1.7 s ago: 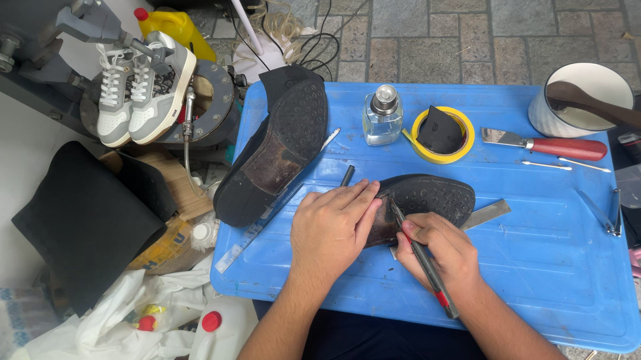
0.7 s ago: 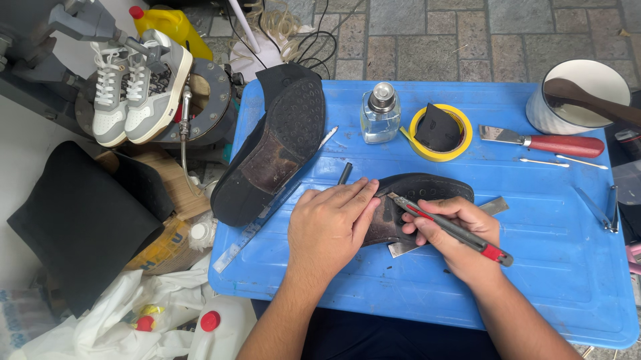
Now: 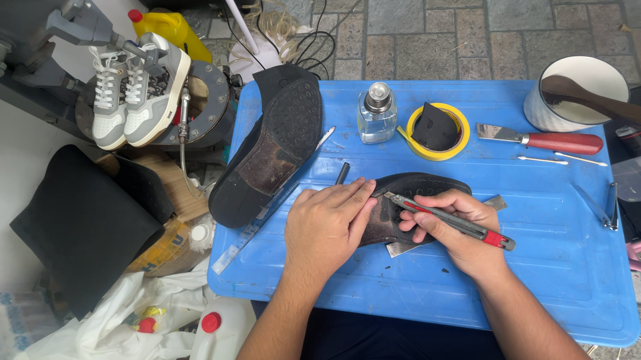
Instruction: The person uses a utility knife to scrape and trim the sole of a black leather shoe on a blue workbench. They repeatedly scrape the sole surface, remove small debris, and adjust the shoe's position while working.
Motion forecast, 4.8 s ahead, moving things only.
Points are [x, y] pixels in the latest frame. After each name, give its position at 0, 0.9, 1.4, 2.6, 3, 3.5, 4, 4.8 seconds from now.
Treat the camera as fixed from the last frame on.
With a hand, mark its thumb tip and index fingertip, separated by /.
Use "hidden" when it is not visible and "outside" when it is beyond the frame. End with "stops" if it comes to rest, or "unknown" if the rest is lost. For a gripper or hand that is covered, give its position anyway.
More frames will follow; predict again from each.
gray and red utility knife: [450, 220] [453, 221] [451, 219] [453, 219] [452, 219] [453, 216] [470, 211] [461, 212]
left hand: [372, 202]/[372, 183] [372, 201]/[371, 182] [373, 202]/[372, 182] [372, 199]/[373, 181] [374, 199]/[373, 180] [374, 198]/[374, 180] [391, 197]/[385, 186] [377, 159]/[362, 164]
right hand: [422, 214]/[417, 201] [423, 216]/[420, 205] [423, 214]/[419, 203] [424, 213]/[421, 202] [424, 213]/[419, 203] [428, 211]/[424, 200] [459, 198]/[450, 187] [443, 200]/[433, 187]

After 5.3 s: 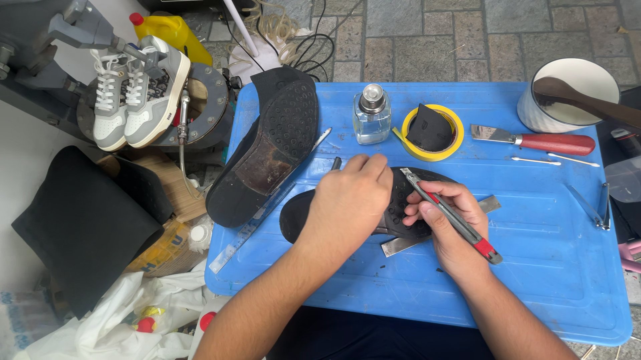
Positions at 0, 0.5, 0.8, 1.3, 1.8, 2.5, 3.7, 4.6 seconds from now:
black leather loafer with trimmed sole: [375, 206] [375, 206] [376, 209] [373, 207] [373, 209] [368, 211] [364, 215] [363, 216]
gray and red utility knife: [451, 215] [449, 218] [446, 223] [442, 218] [450, 223] [472, 211] [432, 204] [431, 205]
left hand: [374, 191]/[373, 185] [373, 169]/[367, 162] [374, 189]/[372, 182] [381, 183]/[372, 179] [375, 185]/[377, 179] [381, 189]/[371, 181] [373, 187]/[381, 182] [375, 187]/[383, 182]
right hand: [425, 205]/[424, 186] [423, 209]/[421, 191] [421, 214]/[418, 198] [418, 211]/[416, 192] [431, 214]/[425, 193] [443, 202]/[447, 189] [418, 212]/[411, 191] [413, 211]/[411, 196]

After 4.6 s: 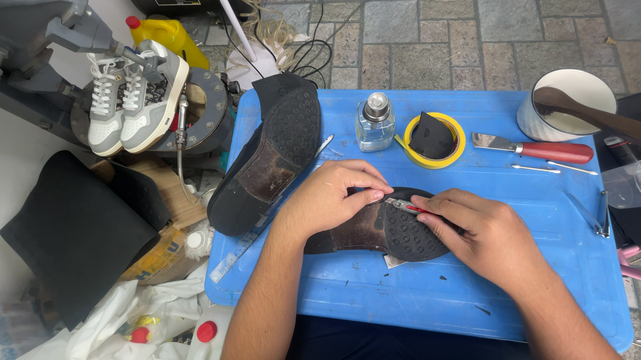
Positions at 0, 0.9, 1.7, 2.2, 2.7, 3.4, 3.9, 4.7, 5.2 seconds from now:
gray and red utility knife: [439, 215] [438, 219] [438, 219] [440, 219] [439, 223] [439, 225] [439, 225] [442, 225] [443, 228]
right hand: [421, 221]/[419, 205] [420, 224]/[418, 209] [421, 224]/[419, 209] [422, 222]/[420, 206] [422, 227]/[420, 211] [423, 230]/[420, 214] [421, 228]/[418, 213] [431, 231]/[419, 214] [431, 235]/[419, 216]

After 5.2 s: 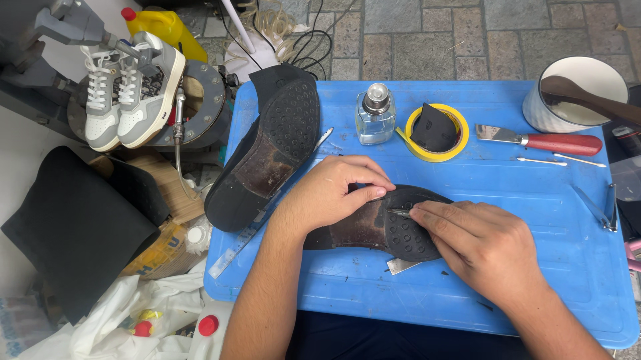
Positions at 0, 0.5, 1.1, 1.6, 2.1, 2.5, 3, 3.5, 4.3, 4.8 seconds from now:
black leather loafer with trimmed sole: [371, 222] [372, 222] [374, 221] [375, 222] [375, 220] [374, 221] [373, 206] stops
gray and red utility knife: [443, 222] [443, 230] [445, 232] [445, 240] [457, 240] [495, 238] [440, 265] [433, 264] stops
left hand: [384, 193]/[391, 188] [384, 194]/[391, 189] [385, 192]/[392, 188] [385, 193]/[391, 188] [383, 193]/[387, 188] [367, 268]/[383, 187] [371, 243]/[361, 169] [369, 242]/[364, 171] stops
right hand: [431, 229]/[418, 210] [433, 240]/[415, 220] [431, 237]/[421, 221] [432, 251]/[415, 230] [436, 242]/[433, 226] [480, 239]/[486, 203] [413, 245]/[414, 227] [403, 240]/[406, 224] stops

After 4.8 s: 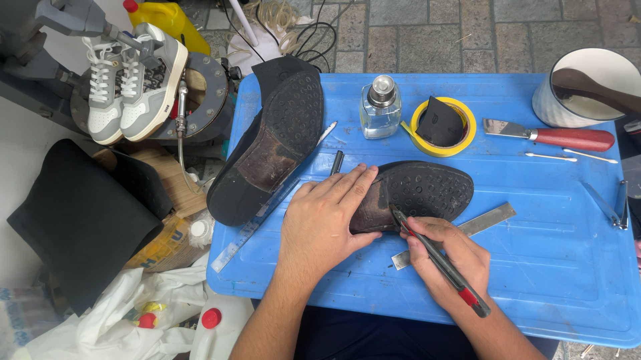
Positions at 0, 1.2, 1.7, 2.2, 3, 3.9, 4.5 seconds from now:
gray and red utility knife: [441, 262] [436, 270] [436, 271] [437, 269] [434, 269] [434, 276] [444, 263]
right hand: [409, 237]/[413, 220] [404, 243]/[408, 231] [406, 244]/[408, 233] [409, 242]/[416, 233] [404, 242]/[410, 230] [405, 246]/[409, 237] [416, 242]/[419, 229]

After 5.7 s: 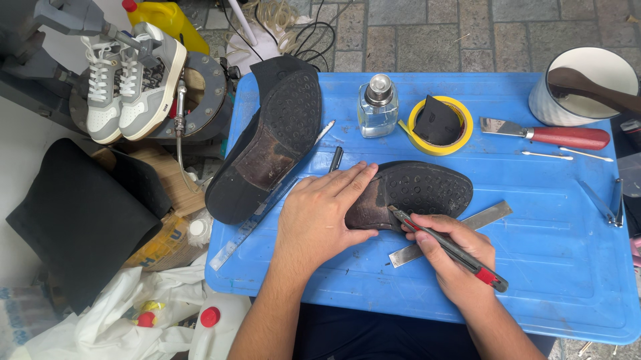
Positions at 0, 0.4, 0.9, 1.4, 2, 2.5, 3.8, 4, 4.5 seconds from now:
black leather loafer with trimmed sole: [378, 199] [379, 199] [377, 204] [377, 204] [377, 204] [376, 204] [373, 209] stops
gray and red utility knife: [448, 248] [452, 250] [460, 244] [452, 252] [459, 242] [463, 240] [485, 231] [516, 227] [505, 224]
left hand: [374, 237]/[373, 162] [374, 237]/[373, 163] [370, 240]/[379, 167] [368, 240]/[376, 166] [368, 240]/[377, 167] [368, 240]/[377, 167] [378, 250]/[363, 173] [355, 228]/[326, 186] [322, 239]/[287, 234]
right hand: [420, 234]/[417, 217] [422, 234]/[418, 219] [419, 236]/[414, 217] [414, 247]/[405, 233] [417, 239]/[410, 227] [417, 239]/[411, 227] [441, 235]/[437, 223] [482, 211]/[479, 193] [455, 222]/[495, 208]

